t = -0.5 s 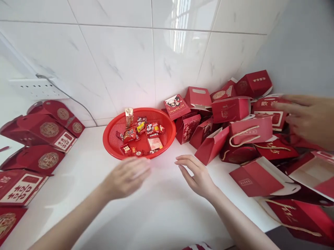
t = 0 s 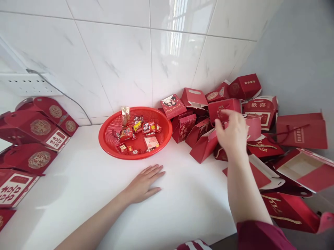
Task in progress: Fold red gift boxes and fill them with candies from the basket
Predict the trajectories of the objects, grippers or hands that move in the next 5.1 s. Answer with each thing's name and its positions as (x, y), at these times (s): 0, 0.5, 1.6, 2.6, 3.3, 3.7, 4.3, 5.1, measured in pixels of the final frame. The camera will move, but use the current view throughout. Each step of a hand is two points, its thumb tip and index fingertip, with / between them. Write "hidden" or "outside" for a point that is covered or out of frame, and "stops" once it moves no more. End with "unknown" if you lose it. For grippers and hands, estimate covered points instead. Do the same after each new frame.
red gift box with cord handles: (223, 110) (223, 108) (144, 187) (145, 193) (148, 194) (146, 193) (145, 175) (145, 175)
left hand: (160, 190)/(166, 173) (161, 192)/(166, 174) (136, 178)/(144, 174) (131, 197)/(143, 194) (147, 209)/(146, 174) (147, 224)/(141, 168) (147, 191)/(142, 162) (145, 193)/(140, 162)
right hand: (216, 121)/(220, 112) (227, 104)/(228, 104) (159, 202)/(158, 194) (160, 195)/(157, 202) (166, 195)/(161, 198) (162, 189)/(151, 173) (160, 135)/(154, 135) (123, 140)/(126, 140)

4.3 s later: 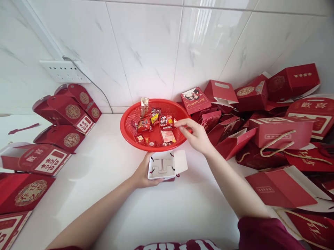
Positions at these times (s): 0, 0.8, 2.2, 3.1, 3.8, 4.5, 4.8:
large red snack packet: (144, 126) (141, 126) (163, 165) (161, 167) stops
red candy packet with cream picture: (139, 139) (139, 139) (139, 139) hidden (156, 138) (165, 163) (164, 166)
right hand: (181, 127)/(175, 127) (141, 129)/(143, 129) (169, 162)/(170, 169) unknown

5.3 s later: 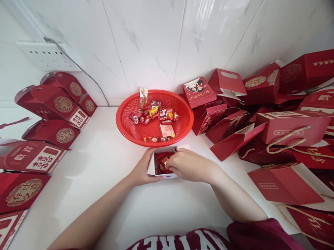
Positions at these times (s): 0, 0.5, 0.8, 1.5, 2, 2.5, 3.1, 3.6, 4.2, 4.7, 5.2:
red gift box with cord handles: (165, 165) (165, 163) (165, 163) (166, 163) (166, 163) (167, 166) (168, 179) (168, 179) (173, 186) (142, 183) (104, 164)
small red and gold candy: (154, 140) (154, 140) (157, 140) (164, 140) (166, 140) (166, 169) (166, 169) (166, 169) hidden hidden hidden
left hand: (163, 178)/(159, 148) (162, 178)/(158, 147) (163, 178)/(160, 147) (164, 179)/(161, 148) (163, 179)/(161, 148) (162, 186)/(159, 149) (149, 178)/(153, 163) (158, 173)/(156, 158) (178, 200)/(176, 172) (148, 193)/(150, 170) (107, 164)/(108, 149)
right hand: (172, 165)/(176, 173) (148, 137)/(142, 139) (149, 145)/(145, 146) (162, 144)/(155, 143) (164, 141)/(162, 141) (186, 146)/(178, 147) (189, 199)/(179, 172) (187, 187)/(185, 182) (183, 178)/(184, 173) (178, 187)/(175, 180) (177, 183)/(175, 173)

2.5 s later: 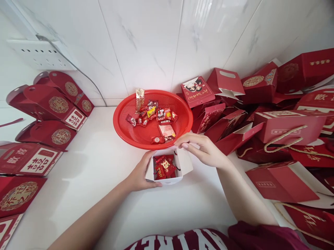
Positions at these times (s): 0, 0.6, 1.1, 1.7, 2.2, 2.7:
red gift box with cord handles: (165, 167) (167, 180) (167, 179) (172, 187) (141, 185) (102, 166)
left hand: (161, 187)/(157, 150) (147, 180)/(151, 164) (157, 174)/(154, 159) (177, 201)/(175, 173) (147, 194)/(148, 171) (105, 165)/(105, 150)
right hand: (184, 146)/(177, 148) (188, 200)/(178, 172) (186, 188)/(183, 182) (182, 178)/(183, 173) (176, 187)/(173, 180) (175, 183)/(174, 173)

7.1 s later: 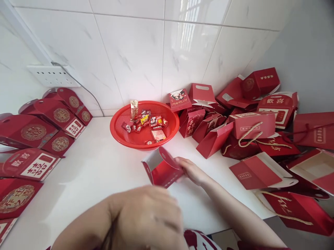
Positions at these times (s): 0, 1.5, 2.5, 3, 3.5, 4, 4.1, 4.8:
tall red gift box with round gold emblem: (163, 168) (162, 177) (165, 184) (164, 176) (168, 180) (162, 168) (158, 165) (159, 164)
left hand: (180, 244)/(187, 245) (150, 175)/(152, 159) (153, 177)/(153, 158) (166, 195)/(153, 157) (170, 202)/(155, 161) (163, 186)/(151, 149) (161, 181)/(151, 149) (159, 181)/(151, 150)
right hand: (176, 158)/(171, 163) (177, 177)/(170, 180) (172, 206)/(171, 206) (168, 192)/(164, 189) (175, 161)/(165, 161) (171, 145)/(161, 158) (167, 146)/(161, 159) (156, 117)/(152, 118)

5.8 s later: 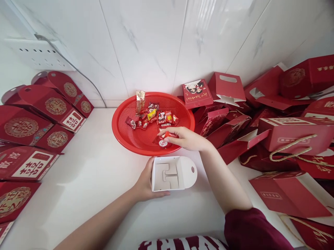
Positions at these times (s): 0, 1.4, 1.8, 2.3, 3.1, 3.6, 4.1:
red candy packet with round emblem: (163, 142) (166, 182) (167, 184) (165, 184) (169, 183) stops
small red candy with yellow lettering: (164, 134) hidden hidden hidden (162, 175) stops
right hand: (166, 140)/(159, 137) (172, 178)/(168, 179) (172, 180)/(166, 180) (168, 181)/(167, 182) (168, 159)/(166, 163) (147, 127)/(141, 124) (152, 132)/(149, 134)

